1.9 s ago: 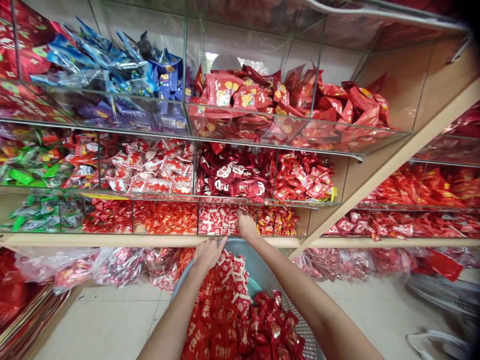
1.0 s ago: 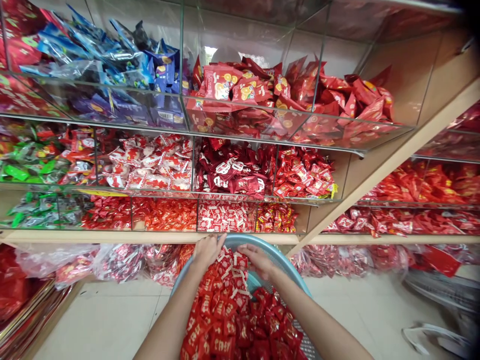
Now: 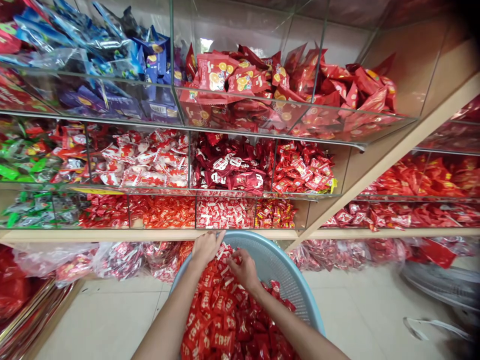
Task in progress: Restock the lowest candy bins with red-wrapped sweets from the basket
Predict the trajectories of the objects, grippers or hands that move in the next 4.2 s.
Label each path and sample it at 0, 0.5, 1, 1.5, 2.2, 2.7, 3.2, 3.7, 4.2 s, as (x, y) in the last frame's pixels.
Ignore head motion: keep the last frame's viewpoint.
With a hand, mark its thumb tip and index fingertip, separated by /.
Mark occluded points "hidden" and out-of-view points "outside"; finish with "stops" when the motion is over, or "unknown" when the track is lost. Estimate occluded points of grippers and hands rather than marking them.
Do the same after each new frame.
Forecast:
right hand: (230, 259)/(232, 258) (234, 257)/(236, 254) (240, 260)/(242, 255) (245, 262)/(246, 254) (245, 248)/(241, 240) (251, 247)/(245, 238) (248, 244)/(246, 235) (244, 250)/(239, 244) (244, 250)/(242, 247)

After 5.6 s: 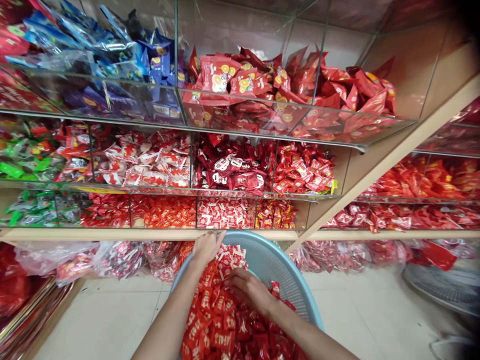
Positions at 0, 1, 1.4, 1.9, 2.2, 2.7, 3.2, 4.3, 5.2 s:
handful of red-and-white sweets: (233, 283) (242, 248) (237, 206) hidden hidden hidden hidden hidden hidden
right hand: (233, 288)/(227, 292) (238, 245)/(241, 249) (229, 221)/(230, 205) (231, 212)/(230, 203) (233, 209)/(226, 202) (234, 214)/(230, 204) (242, 241)/(242, 244) (231, 242)/(232, 241) (232, 250)/(231, 250)

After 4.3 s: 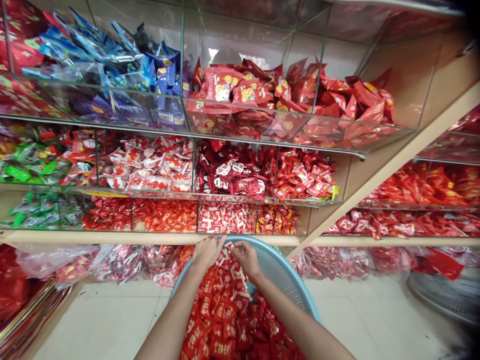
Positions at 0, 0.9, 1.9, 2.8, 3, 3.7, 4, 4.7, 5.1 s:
handful of red-and-white sweets: (235, 250) (236, 255) (235, 247) (231, 254) (235, 228) (238, 212) (236, 213) hidden hidden
right hand: (232, 247)/(233, 246) (233, 255)/(231, 255) (232, 247)/(232, 243) (228, 250)/(228, 250) (233, 228)/(232, 227) (234, 220)/(235, 211) (233, 221)/(232, 215) (232, 216)/(233, 218) (242, 258)/(245, 260)

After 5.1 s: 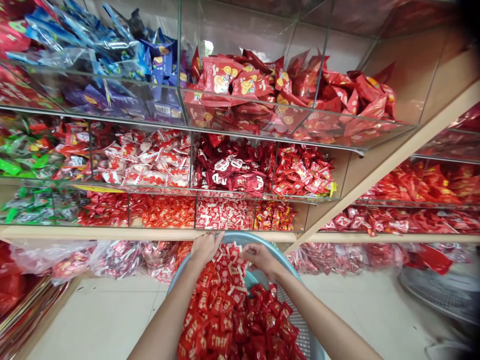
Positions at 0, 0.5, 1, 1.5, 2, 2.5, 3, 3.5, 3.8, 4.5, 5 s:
handful of red-and-white sweets: hidden (237, 267) (231, 248) (219, 251) (237, 239) (220, 259) (222, 257) (227, 209) hidden hidden hidden
left hand: (224, 233)/(216, 239) (224, 233)/(216, 239) (220, 228)/(216, 242) stops
right hand: (240, 253)/(242, 256) (230, 267)/(232, 269) (226, 246)/(226, 245) (217, 249)/(212, 245) (235, 240)/(230, 233) (214, 262)/(214, 258) (220, 255)/(221, 260) (224, 218)/(221, 204) (216, 208)/(202, 201) (221, 205)/(220, 201) (238, 248)/(239, 241)

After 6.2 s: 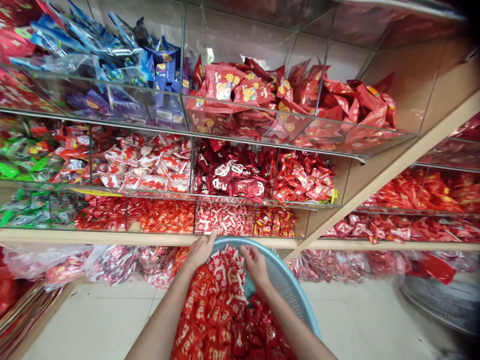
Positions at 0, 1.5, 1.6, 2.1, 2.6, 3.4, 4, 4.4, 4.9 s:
handful of red-and-white sweets: (246, 256) (237, 293) (235, 293) (240, 274) (213, 214) hidden hidden hidden hidden
right hand: (243, 247)/(239, 249) (230, 295)/(236, 293) (229, 296)/(235, 296) (237, 273)/(242, 280) (212, 221)/(205, 209) (211, 214)/(209, 206) (224, 211)/(225, 211) (233, 237)/(233, 236) (241, 276)/(239, 269)

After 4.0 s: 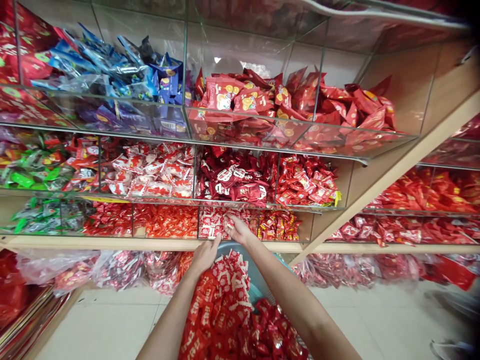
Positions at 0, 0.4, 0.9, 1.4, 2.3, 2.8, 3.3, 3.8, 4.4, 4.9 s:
light blue plastic basket: (248, 311) (246, 316) stops
handful of red-and-white sweets: hidden hidden (249, 276) (245, 276) (248, 278) (262, 282) (251, 278) (248, 285) (243, 292) (245, 290)
right hand: (228, 215)/(229, 215) (237, 241)/(237, 241) (246, 281)/(244, 274) (245, 282)/(241, 280) (241, 280)/(244, 277) (258, 271)/(258, 267) (246, 274)/(250, 276) (244, 286)/(247, 286) (238, 290)/(242, 288) (238, 285)/(246, 288)

